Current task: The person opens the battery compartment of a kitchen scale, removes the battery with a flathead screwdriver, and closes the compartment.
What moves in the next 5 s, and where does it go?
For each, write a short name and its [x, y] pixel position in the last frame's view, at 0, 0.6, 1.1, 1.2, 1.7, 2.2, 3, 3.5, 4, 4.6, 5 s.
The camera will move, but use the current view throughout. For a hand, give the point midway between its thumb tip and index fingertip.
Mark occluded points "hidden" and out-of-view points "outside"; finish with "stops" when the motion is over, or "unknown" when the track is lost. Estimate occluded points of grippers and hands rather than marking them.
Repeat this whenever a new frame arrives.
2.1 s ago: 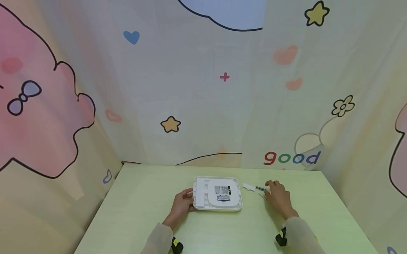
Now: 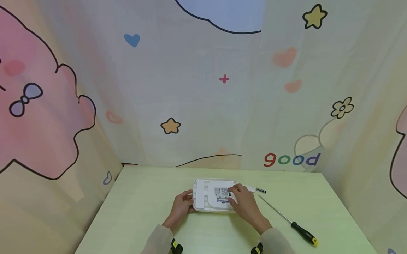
small blue and silver battery: [223, 200] [223, 200] [223, 200] [223, 200] [222, 200] [225, 196] [241, 190] [254, 187] [261, 188] [264, 192] [264, 194]
right hand: [229, 190] [227, 195] [227, 196] [227, 196] [227, 195] [230, 192] [244, 186] [256, 184] [264, 186] [266, 189] [266, 191]

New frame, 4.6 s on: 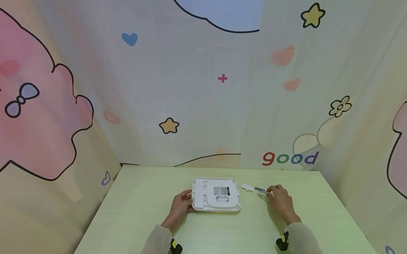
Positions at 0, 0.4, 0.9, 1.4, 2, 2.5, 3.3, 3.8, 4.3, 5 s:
right hand: [265, 189] [265, 190] [265, 190] [265, 190] [260, 188] [251, 185] [245, 185] stops

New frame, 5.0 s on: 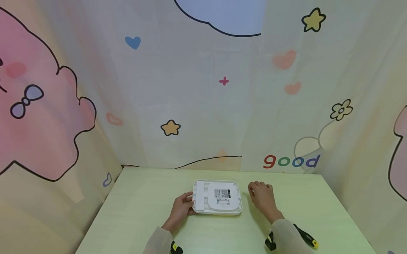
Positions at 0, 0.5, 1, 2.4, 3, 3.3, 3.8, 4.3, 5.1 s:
right hand: [249, 187] [248, 187] [244, 187] [226, 198] stops

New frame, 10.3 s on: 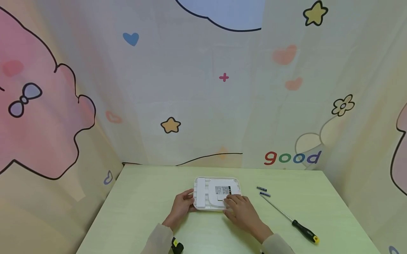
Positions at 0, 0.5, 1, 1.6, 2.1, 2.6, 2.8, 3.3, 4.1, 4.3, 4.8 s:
left hand: [197, 189] [197, 189] [197, 189] [196, 187] [197, 186] [197, 186] [198, 187] [199, 183] [199, 181] [199, 181] [201, 184]
right hand: [225, 200] [224, 202] [225, 202] [238, 186] [242, 185] [239, 188] [239, 188] [241, 186] stops

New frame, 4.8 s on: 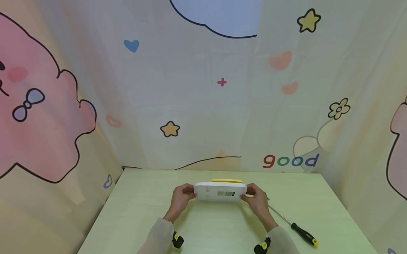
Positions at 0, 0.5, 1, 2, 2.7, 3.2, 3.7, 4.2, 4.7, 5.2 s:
white and yellow kitchen scale: [220, 190] [220, 194] [220, 196] [220, 202] stops
left hand: [200, 187] [199, 189] [197, 189] [200, 195] [200, 195] [200, 193] [200, 182] [204, 181] [204, 184] [203, 188]
right hand: [241, 188] [242, 191] [244, 195] [242, 197] [242, 198] [242, 198] [242, 205] [242, 212] [239, 212] [241, 210]

